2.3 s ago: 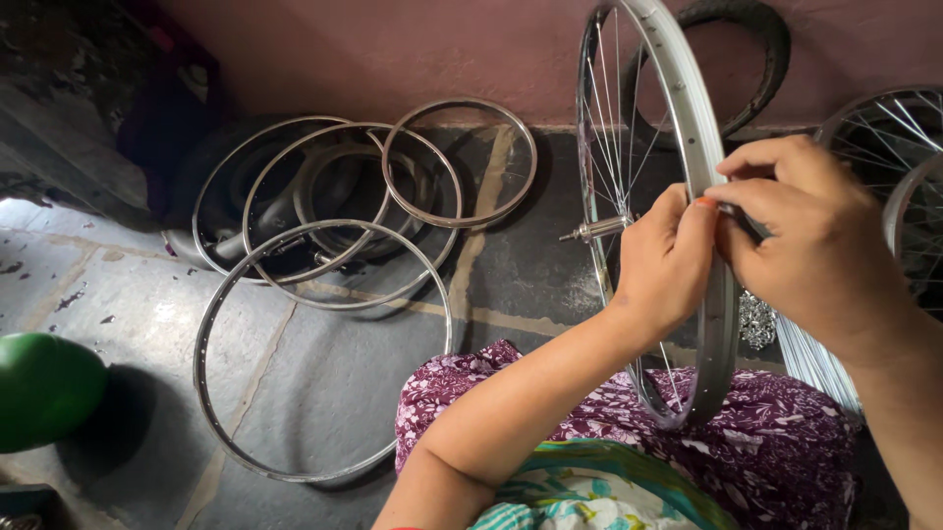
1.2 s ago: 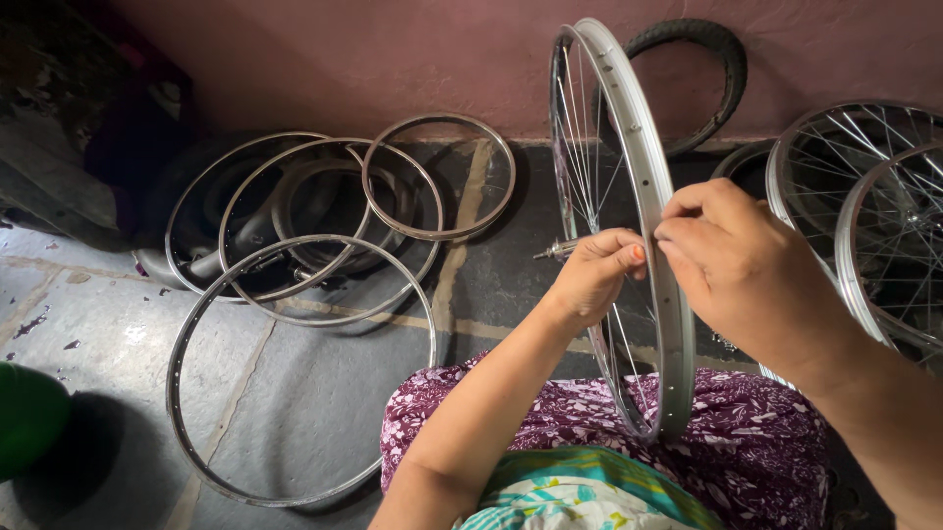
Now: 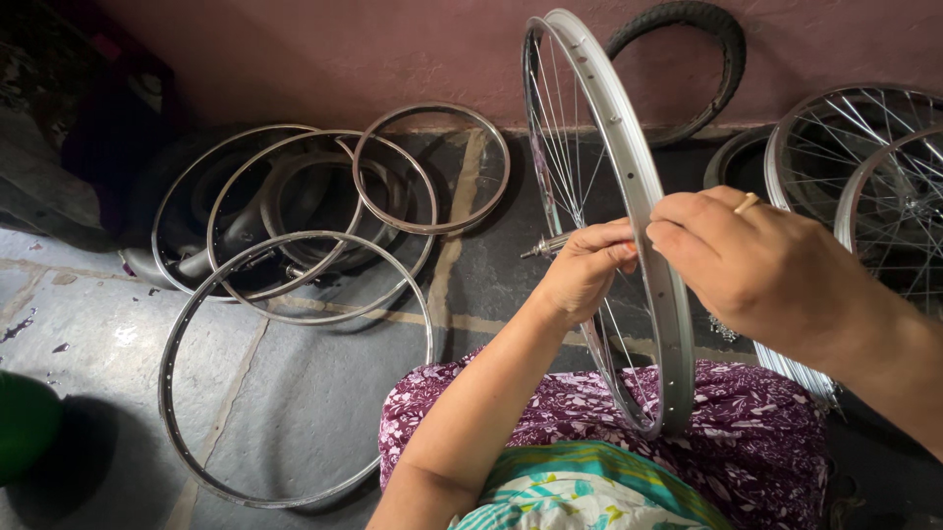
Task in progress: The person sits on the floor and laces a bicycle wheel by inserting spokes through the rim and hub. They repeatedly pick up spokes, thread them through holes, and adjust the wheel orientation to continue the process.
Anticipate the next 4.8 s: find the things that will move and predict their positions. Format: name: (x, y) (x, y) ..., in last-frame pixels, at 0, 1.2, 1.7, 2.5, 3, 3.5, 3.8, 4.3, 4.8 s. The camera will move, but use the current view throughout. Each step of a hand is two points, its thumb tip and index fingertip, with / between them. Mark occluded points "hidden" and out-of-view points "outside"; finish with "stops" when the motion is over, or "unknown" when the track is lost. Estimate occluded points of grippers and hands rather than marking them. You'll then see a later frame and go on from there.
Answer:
partly laced silver bicycle wheel: (607, 221) (603, 220) (603, 220) (599, 223) (599, 221) (599, 221) (597, 223) (599, 220) (590, 198)
left hand: (632, 251)/(648, 231) (634, 245)/(645, 236) (637, 232)/(655, 227) (631, 239)/(648, 245) (631, 257)/(652, 251) (630, 256)/(646, 247) (627, 250)/(641, 259) (626, 241)/(636, 247) (568, 213)/(591, 181)
right hand: (678, 244)/(663, 230) (661, 239)/(660, 235) (663, 290)/(672, 254) (647, 409)/(674, 372) (647, 418)/(668, 386) (644, 418)/(664, 388) (640, 418)/(659, 389) (636, 411)/(654, 383) (599, 386)/(625, 354)

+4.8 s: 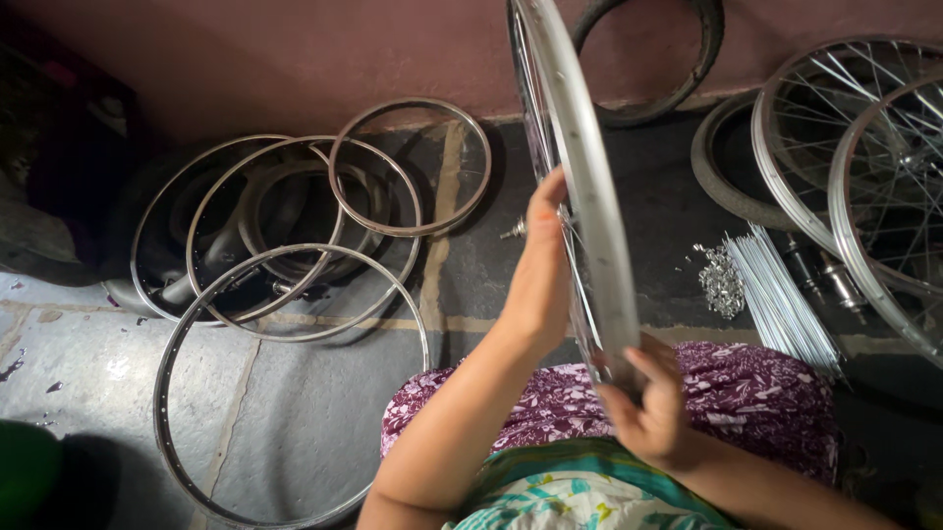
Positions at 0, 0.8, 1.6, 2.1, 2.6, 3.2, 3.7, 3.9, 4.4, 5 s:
partly laced silver bicycle wheel: (573, 191) (529, 178) (554, 187) (551, 191) (544, 188) (537, 196) (529, 188) (512, 187) (523, 187) (539, 183)
left hand: (550, 213)/(572, 175) (398, 263)/(431, 169) (504, 245)/(512, 146) (502, 244)/(508, 156) (518, 351)/(511, 301) (519, 308)/(516, 256) (516, 309)/(517, 259) (491, 309)/(498, 251) (477, 319)/(482, 255) (506, 321)/(514, 252)
right hand: (601, 383)/(624, 349) (535, 285)/(529, 253) (516, 283)/(511, 291) (525, 295)/(517, 268) (535, 265)/(533, 255) (627, 266)/(620, 254) (667, 267)/(668, 264) (674, 281)/(672, 281) (675, 274)/(675, 269) (642, 259)/(639, 255)

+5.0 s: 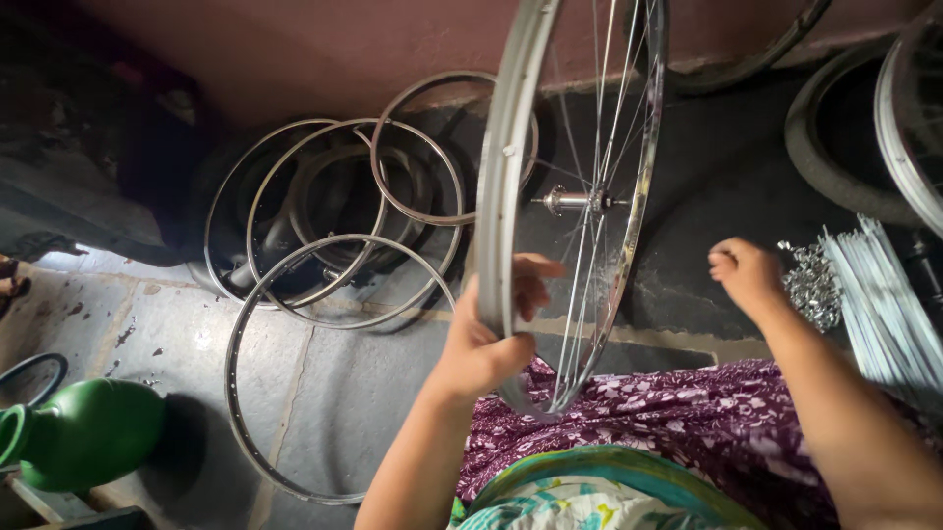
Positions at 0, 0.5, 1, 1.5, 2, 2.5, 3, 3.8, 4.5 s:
partly laced silver bicycle wheel: (569, 193) (635, 212) (662, 223) (650, 221) (659, 227) (654, 233) stops
small metal spoke nipple: hidden hidden (667, 490) (667, 487) (787, 377) (726, 328) hidden hidden hidden
left hand: (527, 344)/(538, 269) (700, 367)/(698, 317) (707, 342)/(709, 328) (692, 322)/(704, 325) (712, 318)/(722, 320) (711, 310)/(725, 306) (705, 307)/(719, 309) (695, 307)/(711, 306) (706, 310)/(734, 312)
right hand: (709, 251)/(706, 246) (647, 460)/(637, 451) (676, 496)/(665, 481) (679, 492)/(671, 480) (804, 381)/(811, 368) (739, 345)/(730, 330) (728, 346)/(731, 343) (714, 347)/(708, 336) (742, 358)/(747, 332)

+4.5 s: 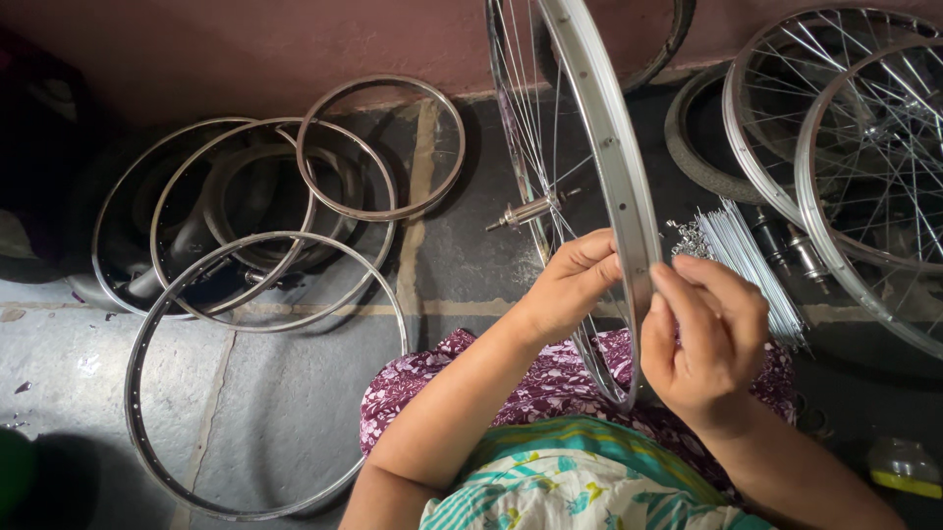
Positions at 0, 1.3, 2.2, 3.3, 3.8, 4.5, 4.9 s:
left hand: (627, 261)/(648, 263) (631, 262)/(646, 260) (618, 272)/(638, 263) (611, 261)/(624, 257) (615, 263)/(625, 259) (615, 263)/(623, 264) (617, 262)/(625, 256)
right hand: (660, 288)/(663, 262) (664, 296)/(649, 274) (651, 353)/(675, 349) (650, 283)/(637, 259) (647, 273)/(638, 253) (648, 283)/(639, 266) (651, 283)/(639, 268)

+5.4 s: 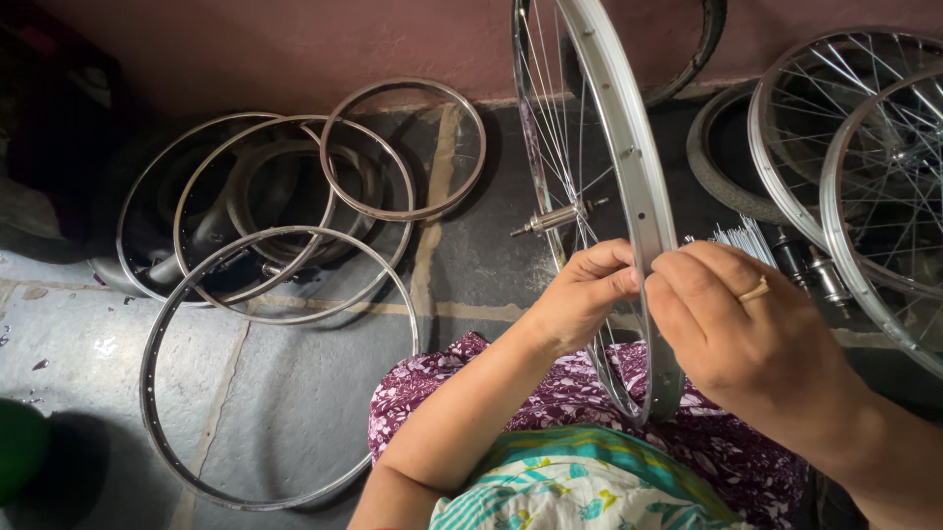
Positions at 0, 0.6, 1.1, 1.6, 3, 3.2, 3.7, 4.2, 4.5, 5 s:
partly laced silver bicycle wheel: (598, 202) (599, 201) (597, 200) (598, 198) (592, 199) (589, 200) (527, 189) (498, 184) (502, 184) (522, 186)
left hand: (639, 272)/(647, 271) (643, 275)/(661, 261) (640, 280)/(661, 262) (636, 280)/(658, 265) (638, 276)/(642, 276) (638, 272)/(645, 289) (537, 287)/(523, 214) (396, 288)/(397, 240) (420, 272)/(429, 200) (469, 270)/(485, 203)
right hand: (668, 291)/(658, 278) (664, 299)/(668, 282) (640, 399)/(652, 383) (627, 395)/(629, 385) (625, 398)/(615, 388) (622, 395)/(612, 385) (536, 414)/(527, 399) (544, 276)/(531, 266) (510, 295)/(511, 289) (509, 305)/(509, 307)

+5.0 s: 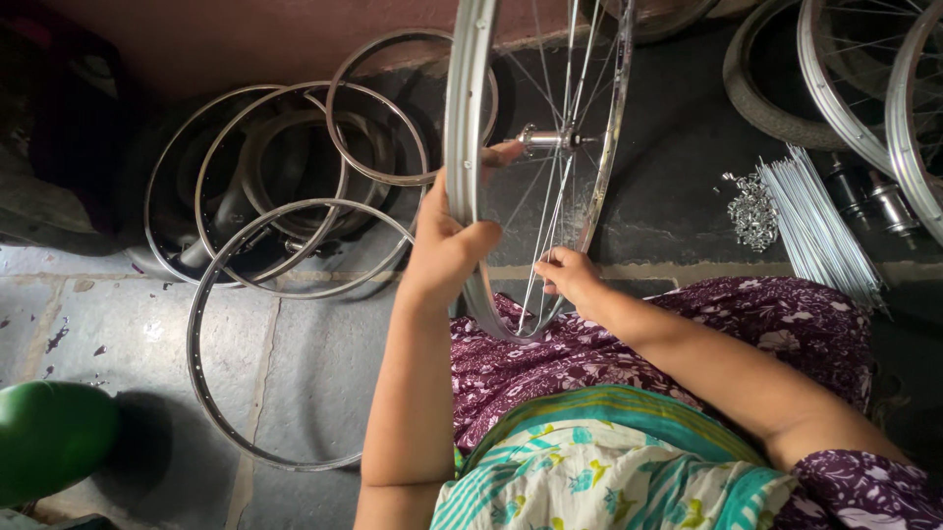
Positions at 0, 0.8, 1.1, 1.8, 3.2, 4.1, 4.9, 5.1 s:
partly laced silver bicycle wheel: (539, 138) (558, 140) (552, 140) (567, 139) (576, 131) (564, 153) (579, 120) (580, 125)
left hand: (488, 233)/(500, 161) (519, 238)/(530, 163) (516, 240)/(525, 163) (525, 248)/(542, 170) (548, 294)/(533, 256) (544, 267)/(540, 188) (570, 247)/(567, 222) (571, 243)/(572, 218)
right hand: (533, 265)/(534, 266) (550, 253)/(560, 241) (554, 258)/(568, 222) (563, 217)/(565, 222) (553, 212)/(556, 198) (743, 180)/(736, 171) (718, 218)/(714, 214) (704, 201)/(697, 194)

